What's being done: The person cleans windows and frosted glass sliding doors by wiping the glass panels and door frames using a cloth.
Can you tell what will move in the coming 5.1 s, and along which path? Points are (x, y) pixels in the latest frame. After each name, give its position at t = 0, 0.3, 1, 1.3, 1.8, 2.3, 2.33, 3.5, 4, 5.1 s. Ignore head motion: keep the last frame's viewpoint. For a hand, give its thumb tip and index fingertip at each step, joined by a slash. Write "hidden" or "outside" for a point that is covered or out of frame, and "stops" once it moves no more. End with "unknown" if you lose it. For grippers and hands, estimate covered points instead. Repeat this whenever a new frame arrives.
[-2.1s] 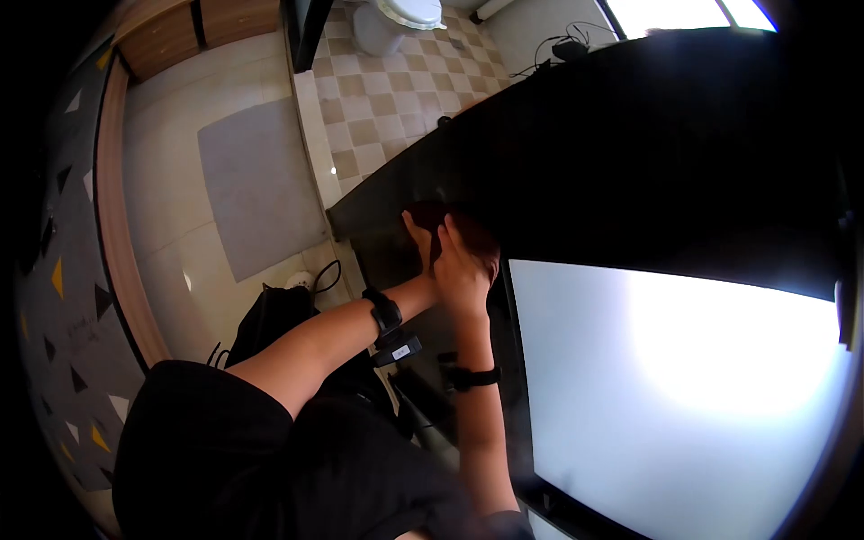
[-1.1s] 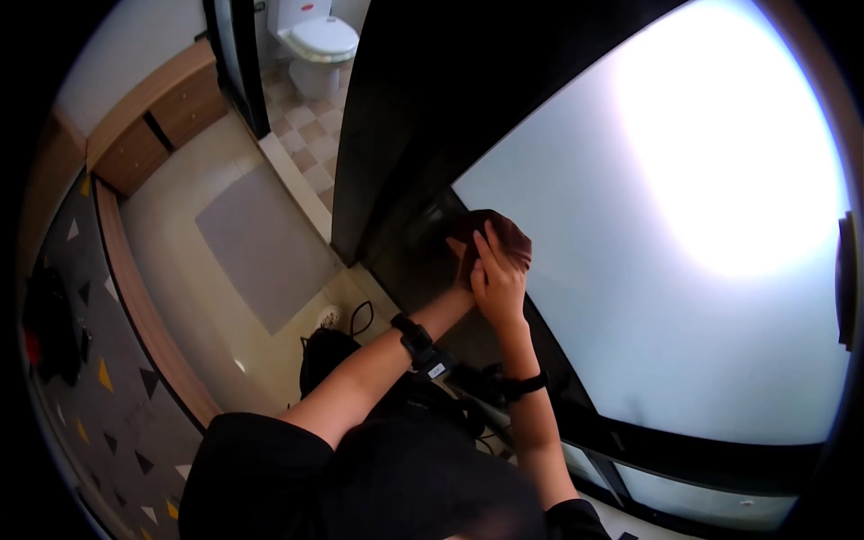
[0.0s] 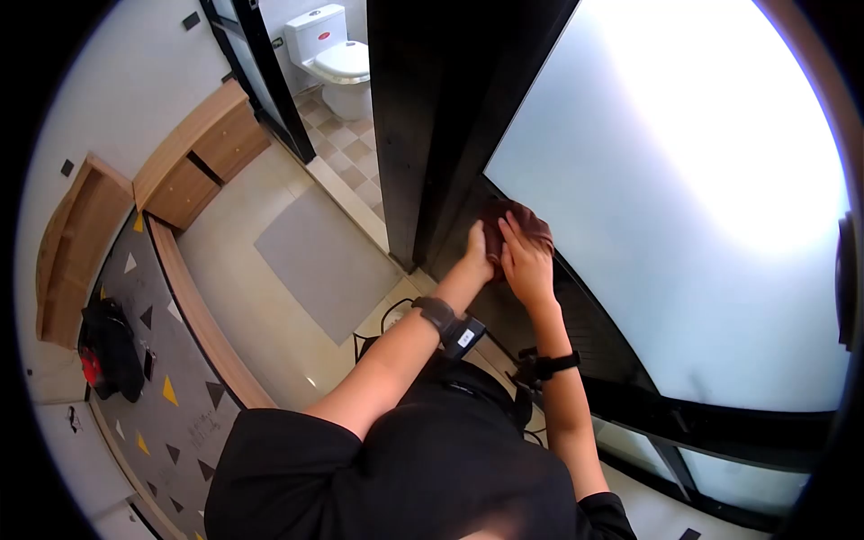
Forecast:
dark brown cleaning cloth: (513, 229) (533, 251) (557, 299) (487, 230) (558, 298) (537, 256) (533, 253) (552, 296) (520, 275) (558, 199)
left hand: (476, 212)/(503, 212) (510, 232)/(536, 239) (538, 273)/(562, 282) (470, 214)/(495, 212) (548, 278)/(572, 288) (523, 240)/(546, 243) (519, 237)/(541, 239) (552, 282)/(569, 292) (514, 262)/(519, 265) (502, 154)/(546, 149)
right hand: (508, 243)/(504, 220) (526, 261)/(525, 235) (550, 306)/(557, 277) (494, 240)/(488, 212) (548, 314)/(550, 287) (537, 271)/(536, 248) (533, 267)/(532, 245) (568, 302)/(572, 287) (524, 288)/(533, 273) (609, 269)/(640, 252)

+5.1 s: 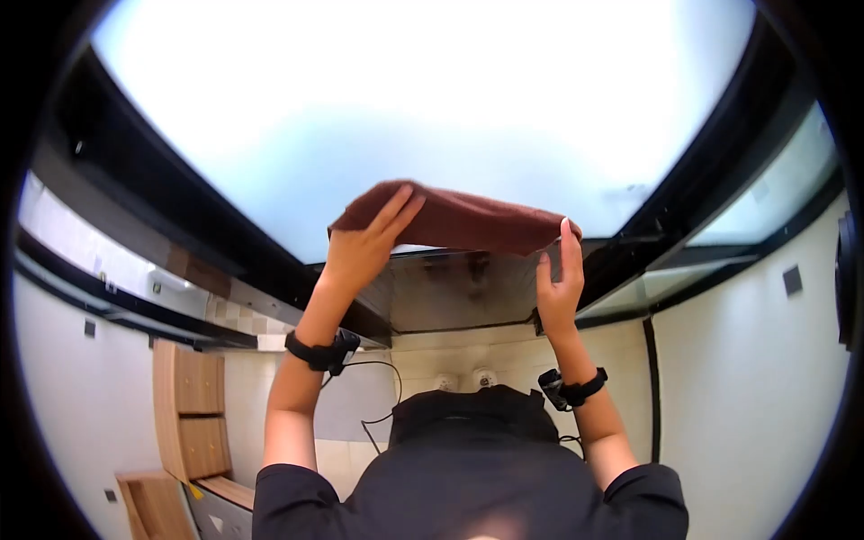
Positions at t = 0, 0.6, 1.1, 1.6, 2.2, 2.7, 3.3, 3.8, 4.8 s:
dark brown cleaning cloth: (459, 221) (518, 206) (518, 193) (488, 202) (489, 201) (326, 197) (528, 207) (529, 250) (623, 295)
left hand: (387, 216)/(419, 187) (490, 207)/(528, 194) (492, 223)/(541, 187) (463, 197)/(516, 187) (471, 191)/(524, 186) (357, 217)/(394, 194) (490, 230)/(526, 212) (476, 219)/(494, 189) (617, 262)/(638, 266)
right hand: (546, 246)/(565, 212) (540, 216)/(571, 210) (559, 190)/(582, 192) (507, 208)/(520, 214) (513, 201)/(541, 218) (363, 194)/(350, 181) (565, 222)/(545, 205) (576, 263)/(573, 240) (681, 314)/(685, 306)

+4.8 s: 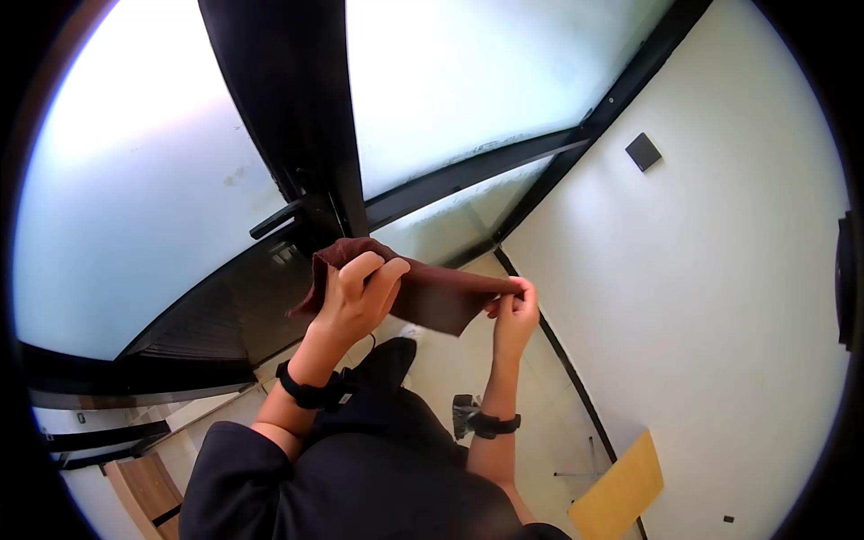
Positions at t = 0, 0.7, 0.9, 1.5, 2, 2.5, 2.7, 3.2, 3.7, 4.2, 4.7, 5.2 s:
dark brown cleaning cloth: (421, 288) (505, 228) (522, 203) (490, 224) (443, 236) (453, 311) (449, 324) (464, 345) (475, 346) (472, 371) outside hidden
left hand: (387, 262)/(400, 263) (430, 189)/(421, 180) (463, 176)/(445, 165) (389, 202)/(403, 187) (346, 252)/(355, 232) (282, 311)/(281, 295) (276, 308)/(274, 297) (286, 335)/(284, 332) (329, 352)/(336, 345) (319, 402)/(330, 390) unknown
right hand: (514, 283)/(518, 274) (605, 228)/(607, 224) (613, 216)/(614, 215) (563, 212)/(565, 211) (523, 238)/(520, 233) (582, 265)/(575, 261) (592, 264)/(583, 259) (603, 284)/(594, 279) (599, 275)/(591, 268) (594, 295)/(580, 291) (657, 471)/(659, 461) unknown

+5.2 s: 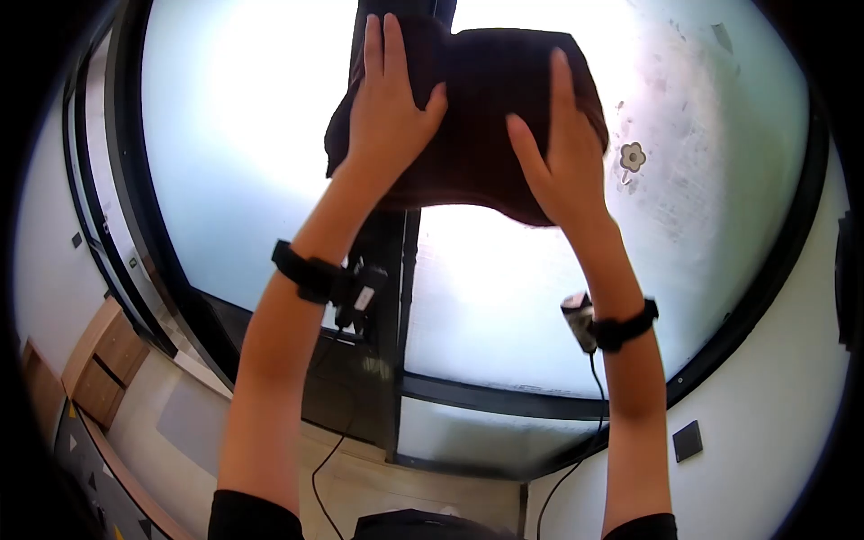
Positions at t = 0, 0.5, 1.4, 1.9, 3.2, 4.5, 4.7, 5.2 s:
dark brown cleaning cloth: (473, 119) (444, 98) (435, 96) (429, 135) (418, 162) (442, 208) (445, 212) (443, 242)
left hand: (444, 87)/(388, 23) (430, 104)/(378, 56) (419, 115)/(386, 74) (407, 164)/(376, 122) (403, 184)/(376, 154) (424, 228)/(400, 202) (428, 235)/(406, 209) (430, 257)/(410, 237)
right hand: (501, 108)/(543, 42) (437, 80)/(436, 29) (433, 93)/(432, 52) (423, 139)/(425, 107) (418, 167)/(420, 132) (436, 211)/(438, 197) (440, 219)/(443, 211) (436, 242)/(437, 219)

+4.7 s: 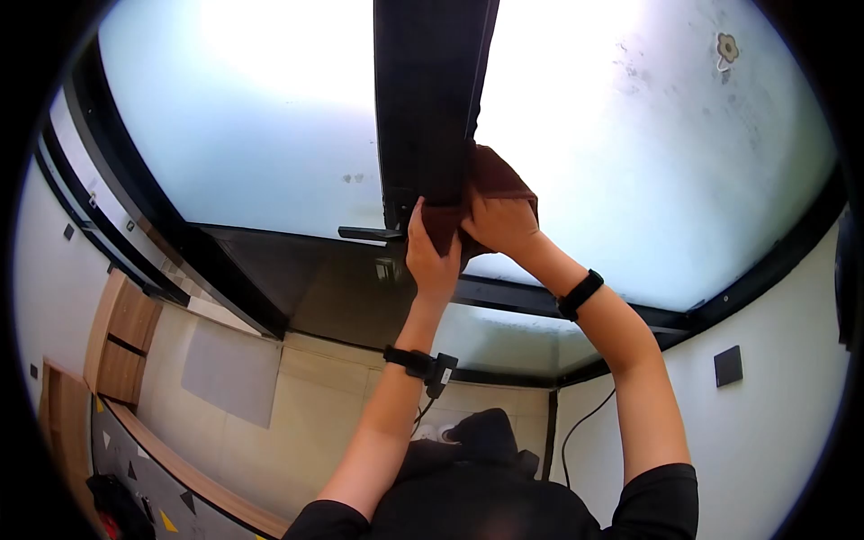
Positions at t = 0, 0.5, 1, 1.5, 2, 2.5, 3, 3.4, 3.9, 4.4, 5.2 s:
dark brown cleaning cloth: (477, 196) (471, 221) (466, 239) (472, 269) (467, 282) (493, 273) (564, 278) (555, 268) (640, 275) (648, 281) (677, 292)
left hand: (455, 227)/(421, 198) (454, 237)/(426, 214) (449, 252)/(427, 230) (454, 271)/(435, 248) (452, 298)/(445, 277) (494, 291)/(488, 266) (540, 290)/(546, 265) (524, 277)/(528, 250) (612, 285)/(624, 262) (621, 289)/(631, 268) (654, 304)/(665, 278)
right hand: (470, 206)/(473, 190) (461, 220)/(461, 190) (466, 236)/(459, 221) (473, 276)/(472, 261) (471, 287)/(472, 267) (494, 269)/(493, 252) (586, 284)/(591, 275) (575, 277)/(579, 268) (660, 278)/(662, 275) (668, 282)/(670, 280) (695, 298)/(695, 287)

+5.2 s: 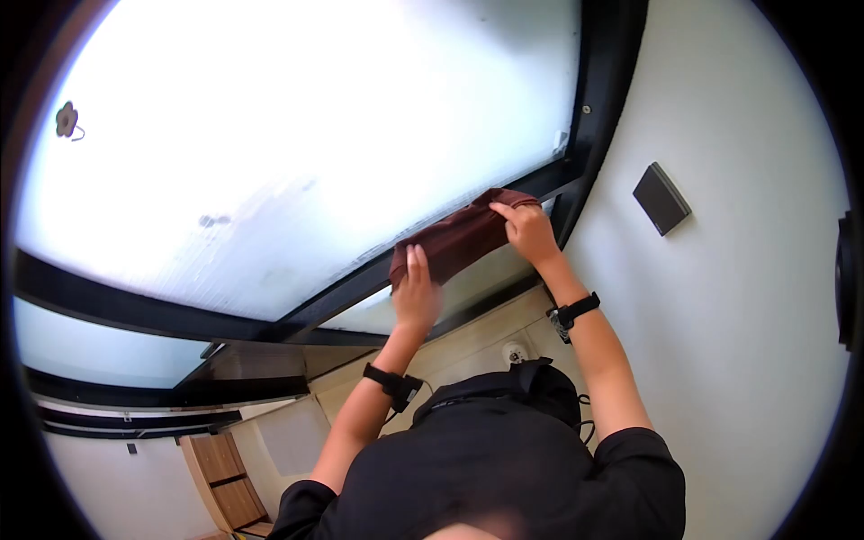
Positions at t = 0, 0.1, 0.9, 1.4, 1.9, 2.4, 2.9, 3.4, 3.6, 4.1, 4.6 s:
dark brown cleaning cloth: (459, 239) (472, 230) (494, 203) (375, 282) (207, 271) (222, 241) (153, 259) (139, 271) (150, 248) (225, 258) (315, 214)
left hand: (432, 279)/(416, 243) (444, 275)/(427, 237) (456, 241)/(457, 208) (349, 319)/(334, 293) (180, 296)/(144, 271) (209, 281)/(172, 257) (137, 272)/(110, 267) (118, 270)/(101, 259) (146, 248)/(123, 235) (234, 262)/(209, 233) (247, 199)/(241, 183)
right hand: (509, 216)/(495, 202) (522, 203)/(507, 192) (535, 186)/(524, 171) (419, 269)/(401, 246) (276, 199)/(241, 149) (252, 205)/(210, 167) (163, 259)/(113, 235) (146, 259)/(97, 257) (159, 245)/(113, 234) (236, 258)/(203, 246) (429, 215)/(431, 189)

